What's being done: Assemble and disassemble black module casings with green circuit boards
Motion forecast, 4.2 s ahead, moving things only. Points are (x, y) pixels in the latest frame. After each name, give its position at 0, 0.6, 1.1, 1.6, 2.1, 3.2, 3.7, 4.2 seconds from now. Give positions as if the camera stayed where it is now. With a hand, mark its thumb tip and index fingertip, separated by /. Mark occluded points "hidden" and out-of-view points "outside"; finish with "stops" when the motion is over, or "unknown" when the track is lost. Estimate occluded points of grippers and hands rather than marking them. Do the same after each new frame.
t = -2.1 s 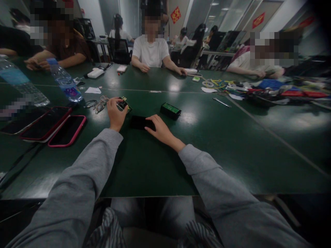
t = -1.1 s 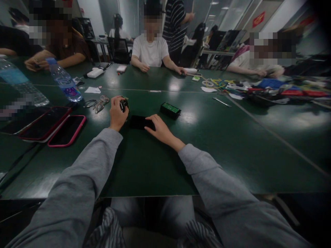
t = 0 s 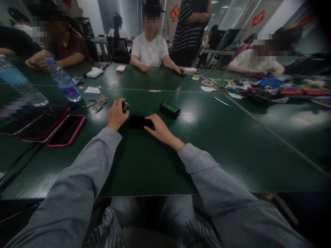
green circuit board module with small screen: (125, 107) (126, 109) (126, 109) (127, 111) (129, 112) hidden hidden (134, 107)
black module casing: (141, 123) (140, 123) (149, 117) (152, 117) (151, 116) (148, 112) (147, 112) (147, 109)
right hand: (145, 127)/(145, 119) (145, 127)/(144, 119) (151, 119)/(154, 116) (158, 113)/(159, 115) (153, 117)/(155, 113) (153, 120)/(151, 112) (150, 123)/(149, 109) (163, 113)/(165, 104)

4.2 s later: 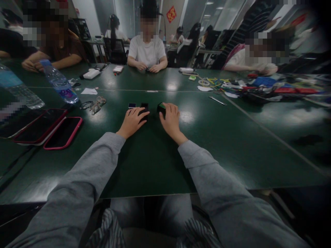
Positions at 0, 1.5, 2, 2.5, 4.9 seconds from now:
black module casing: (164, 110) (170, 113) (164, 111) (165, 113) (146, 111)
left hand: (146, 121)/(150, 113) (144, 118)/(148, 111) stops
right hand: (161, 113)/(162, 104) (164, 110)/(166, 103) (163, 113)/(165, 103) (167, 120)/(167, 108) (143, 148)/(148, 138)

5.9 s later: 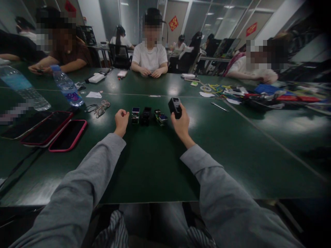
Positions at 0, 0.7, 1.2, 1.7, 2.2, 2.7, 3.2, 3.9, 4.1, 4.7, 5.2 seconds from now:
right hand: (173, 114)/(179, 104) (161, 119)/(161, 112) (161, 120)/(160, 111) (163, 120)/(163, 114) (165, 122)/(162, 114) (161, 121)/(158, 115) (157, 123)/(156, 115) (157, 122)/(154, 118) (157, 122)/(154, 117) (155, 122)/(156, 120) (154, 124)/(155, 116)

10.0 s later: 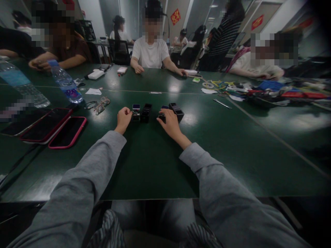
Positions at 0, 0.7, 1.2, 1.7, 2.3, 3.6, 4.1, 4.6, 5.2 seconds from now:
right hand: (159, 118)/(158, 113) (159, 118)/(160, 112) (159, 118)/(160, 112) (159, 118)/(160, 111) (159, 119)/(160, 112) (160, 119)/(158, 112) (162, 116)/(161, 109) (174, 113)/(176, 109) (175, 114)/(177, 108)

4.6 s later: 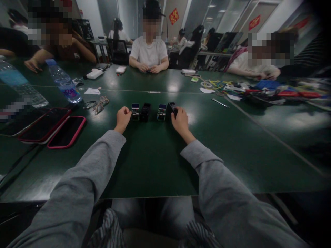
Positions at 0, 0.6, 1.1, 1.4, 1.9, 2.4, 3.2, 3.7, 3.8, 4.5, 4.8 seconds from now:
right hand: (173, 113)/(175, 108) (174, 113)/(176, 107) (170, 113)/(172, 105) (163, 115)/(162, 109) (164, 115)/(160, 113) stops

